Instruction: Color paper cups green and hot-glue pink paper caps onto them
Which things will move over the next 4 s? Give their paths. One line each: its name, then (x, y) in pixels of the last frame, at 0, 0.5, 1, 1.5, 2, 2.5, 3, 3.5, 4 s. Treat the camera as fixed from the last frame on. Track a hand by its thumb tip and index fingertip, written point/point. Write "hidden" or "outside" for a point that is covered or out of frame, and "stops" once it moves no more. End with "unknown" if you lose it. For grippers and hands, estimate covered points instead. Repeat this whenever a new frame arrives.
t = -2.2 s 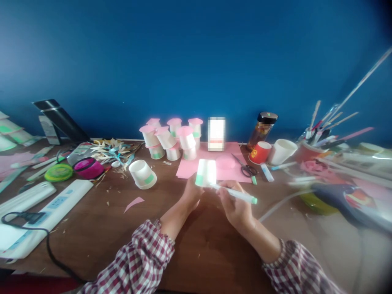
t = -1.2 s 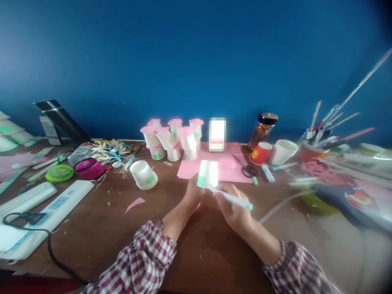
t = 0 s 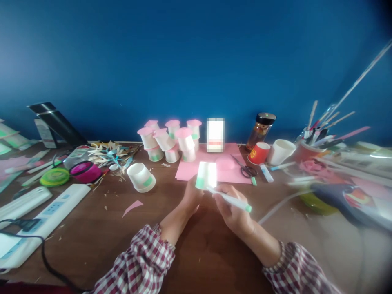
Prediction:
white marker with green end: (230, 199) (230, 200) (231, 199) (234, 198) (236, 197) (237, 197) stops

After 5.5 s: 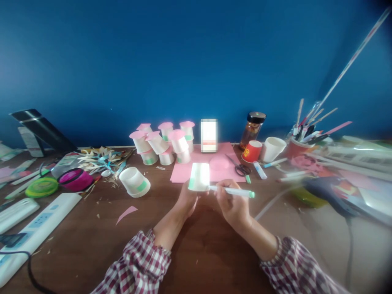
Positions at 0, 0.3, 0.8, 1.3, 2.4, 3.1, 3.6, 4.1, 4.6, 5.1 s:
white paper cup with green coloring: (199, 176) (199, 177) (198, 176) (197, 174) (193, 170) (198, 171) (200, 176) (213, 175) stops
white marker with green end: (233, 191) (233, 191) (235, 189) (231, 189) (224, 178) (238, 164) (255, 173) (248, 172) (250, 174) (232, 189)
green marker cap: (248, 179) (248, 179) (248, 179) (248, 179) (248, 179) hidden hidden (247, 179) (235, 186) (208, 192)
left hand: (208, 185)/(206, 183) (208, 185)/(205, 184) (206, 183)/(204, 182) (205, 180)/(204, 180) (202, 181)/(201, 177) (205, 182)/(201, 176) (194, 186)/(193, 173) (191, 187)/(191, 184) (198, 189)/(198, 184) (213, 195)/(214, 189)
right hand: (219, 188)/(218, 190) (218, 188)/(218, 190) (224, 185)/(222, 189) (220, 183)/(218, 176) (225, 185)/(222, 167) (235, 180)/(225, 169) (250, 180)/(253, 177) (250, 179)/(250, 178) (235, 184)/(246, 187) (228, 198)/(229, 200)

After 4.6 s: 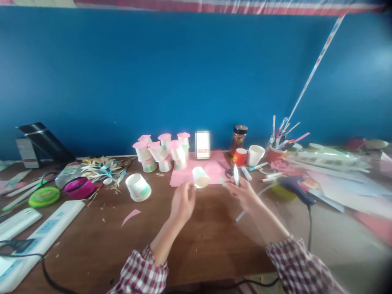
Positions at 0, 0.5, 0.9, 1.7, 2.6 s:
white marker with green end: (236, 175) (223, 187) (222, 196) (223, 198) (221, 204)
green marker cap: (224, 184) (204, 190) (206, 191) (210, 195) (213, 201)
left hand: (195, 189)/(195, 186) (208, 193)/(208, 188) (206, 194)/(205, 192) (206, 194)/(207, 192) (211, 198)/(212, 200)
right hand: (225, 184)/(234, 185) (220, 194)/(221, 197) (228, 202)/(227, 202) (233, 202)/(227, 201) (229, 205)/(224, 209)

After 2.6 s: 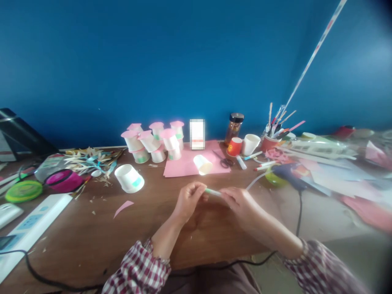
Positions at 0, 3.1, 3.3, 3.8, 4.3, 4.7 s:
white paper cup with green coloring: (203, 164) (192, 167) (192, 167) (193, 174) (193, 178) (193, 178)
white marker with green end: (215, 193) (254, 167) stops
green marker cap: (208, 190) (254, 174) stops
right hand: (223, 194)/(218, 197) (203, 166)/(200, 171) (202, 168)/(199, 172) (204, 166)/(202, 169) (215, 161)/(211, 164) (219, 160)/(217, 158)

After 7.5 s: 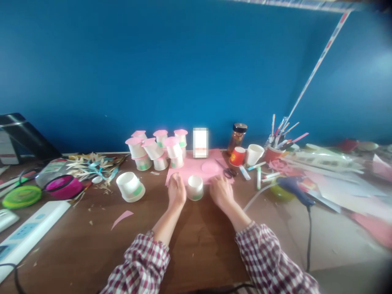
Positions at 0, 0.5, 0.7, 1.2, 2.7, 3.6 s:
left hand: (179, 174)/(182, 174) (178, 174)/(182, 175) (178, 174)/(181, 174) (173, 179)/(173, 174) (201, 194)/(187, 179) (200, 183)/(192, 173)

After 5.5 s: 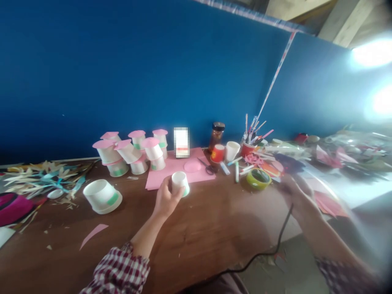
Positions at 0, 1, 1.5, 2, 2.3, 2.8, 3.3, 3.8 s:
white paper cup with green coloring: (180, 184) (187, 189) stops
left hand: (184, 187)/(176, 176) (189, 195)/(186, 180) stops

